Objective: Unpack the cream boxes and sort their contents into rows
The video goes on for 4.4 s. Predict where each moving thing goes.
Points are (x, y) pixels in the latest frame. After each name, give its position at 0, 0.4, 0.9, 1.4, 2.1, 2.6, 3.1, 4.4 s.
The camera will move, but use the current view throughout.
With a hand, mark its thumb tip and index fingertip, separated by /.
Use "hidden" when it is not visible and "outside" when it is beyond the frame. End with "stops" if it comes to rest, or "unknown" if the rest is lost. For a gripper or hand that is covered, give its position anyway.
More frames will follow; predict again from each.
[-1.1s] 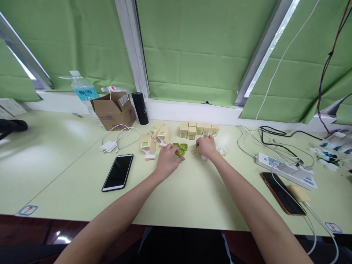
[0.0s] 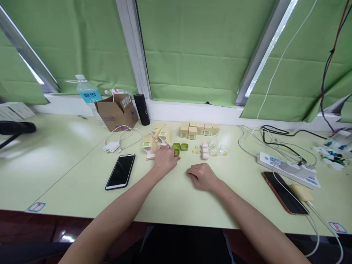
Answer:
cream cardboard box: (193, 133) (193, 133) (193, 133) (193, 133) (192, 133) (196, 147) (194, 164) (193, 158)
left hand: (178, 156)/(174, 156) (172, 146)/(170, 148) (184, 169)/(186, 170) (185, 167)/(187, 170) (185, 168)/(188, 169) (182, 154)/(182, 147) (195, 174)/(193, 149) (186, 160)/(194, 153)
right hand: (192, 174)/(190, 178) (191, 173)/(189, 177) (192, 173)/(191, 178) (201, 150)/(198, 151) (197, 137)/(195, 131) (201, 153)/(200, 140) (202, 163)/(197, 155) (193, 166)/(195, 148)

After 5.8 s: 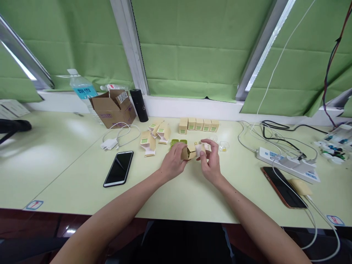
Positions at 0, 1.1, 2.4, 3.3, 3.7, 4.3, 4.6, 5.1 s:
cream cardboard box: (190, 153) (189, 150) (186, 153) (177, 141) (183, 139) (193, 146) stops
green plastic base: hidden (187, 150) hidden (189, 162) stops
left hand: (187, 158)/(187, 146) (186, 155)/(190, 141) (183, 156)/(197, 148) (180, 143)/(172, 130) (176, 139)/(178, 134) (182, 145)/(186, 137) (188, 153)/(184, 138) (189, 155)/(185, 139)
right hand: (200, 151)/(203, 143) (204, 156)/(191, 149) (194, 154)/(193, 157) (194, 158)/(191, 159) (193, 157)/(190, 153) (198, 152)/(192, 145) (198, 148)/(197, 142) (195, 149)/(196, 143)

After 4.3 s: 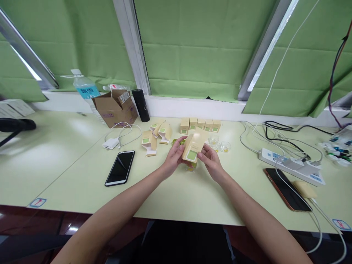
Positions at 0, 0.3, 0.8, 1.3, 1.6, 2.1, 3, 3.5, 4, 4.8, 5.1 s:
cream cardboard box: (194, 146) (196, 142) (195, 144) (194, 144) (195, 144) (196, 143) (195, 145) (195, 146) (195, 149) (158, 140) (160, 139)
left hand: (183, 145)/(187, 137) (189, 154)/(185, 138) (191, 155)/(186, 139) (192, 163)/(189, 142) (194, 160)/(190, 141) (186, 152)/(190, 142) (194, 158)/(189, 143) (190, 151)/(188, 145) (191, 151)/(189, 154) (155, 143)/(153, 136) (157, 141)/(154, 136)
right hand: (199, 152)/(194, 146) (199, 148)/(198, 142) (196, 150)/(197, 144) (197, 149)/(198, 144) (199, 147)/(199, 144) (200, 146)/(201, 145) (199, 147)/(196, 146) (197, 148)/(199, 145) (195, 152)/(197, 148) (201, 146)/(200, 145) (200, 148)/(200, 147)

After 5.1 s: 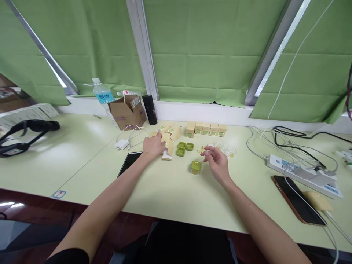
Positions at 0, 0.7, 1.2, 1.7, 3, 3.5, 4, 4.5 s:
green plastic base: (196, 166) (196, 166) (195, 165) (196, 161) (186, 147) stops
clear plastic cover: (195, 172) (195, 172) (194, 170) (196, 168) (220, 146) (231, 147) stops
left hand: (163, 143)/(161, 138) (179, 151)/(186, 147) (195, 175)/(197, 158) (196, 172)/(197, 156) (187, 149)/(184, 143) stops
right hand: (205, 151)/(204, 150) (209, 152)/(208, 153) (198, 165)/(197, 165) (199, 160)/(198, 161) (223, 143)/(220, 145) (235, 144)/(232, 145) (234, 146)/(230, 146) (209, 146)/(206, 143)

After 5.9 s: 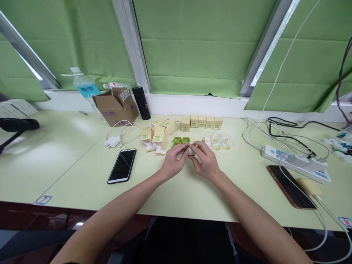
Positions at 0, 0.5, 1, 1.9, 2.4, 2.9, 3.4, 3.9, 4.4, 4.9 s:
green plastic base: (189, 150) (187, 152) (187, 151) (183, 145) (183, 146) (183, 145) (183, 146) (186, 146) (191, 151) (195, 153)
small pinkish-white roller: (191, 151) (190, 150) (192, 148) (209, 155) stops
left hand: (188, 151)/(191, 144) (186, 150)/(192, 146) (189, 156)/(191, 144) (184, 150)/(185, 140) (184, 150)/(185, 141) (184, 151)/(185, 141) (184, 150)/(185, 140) (186, 151)/(187, 141) (191, 156)/(187, 144) (188, 150)/(190, 149)
right hand: (191, 154)/(187, 145) (190, 153)/(185, 146) (192, 151)/(190, 145) (209, 156)/(208, 153) (209, 159)/(207, 153) (209, 160)/(209, 152) (213, 157)/(213, 150) (197, 149)/(192, 144) (194, 156)/(187, 144) (194, 156)/(194, 147)

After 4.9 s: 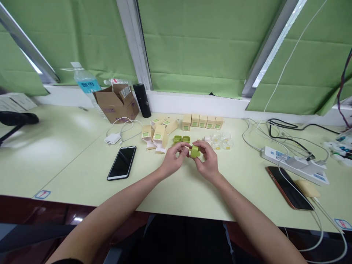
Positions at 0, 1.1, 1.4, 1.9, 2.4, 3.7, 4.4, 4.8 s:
green plastic base: (195, 152) (193, 154) (193, 154) (192, 150) (190, 150) (176, 137) (177, 140) (185, 144)
tiny yellow clip: hidden hidden hidden hidden (193, 147) (198, 139) (194, 140) (194, 140)
left hand: (188, 149)/(190, 148) (193, 152)/(190, 154) (192, 152)/(191, 155) (190, 152)/(194, 145) (187, 149)/(194, 144) (178, 139)/(177, 133) (181, 143)/(177, 139) (187, 149)/(185, 150)
right hand: (194, 155)/(194, 146) (198, 155)/(193, 148) (197, 155)/(192, 148) (199, 153)/(191, 142) (194, 153)/(191, 149) (201, 138)/(198, 140) (201, 139)/(198, 142) (181, 187)/(183, 190)

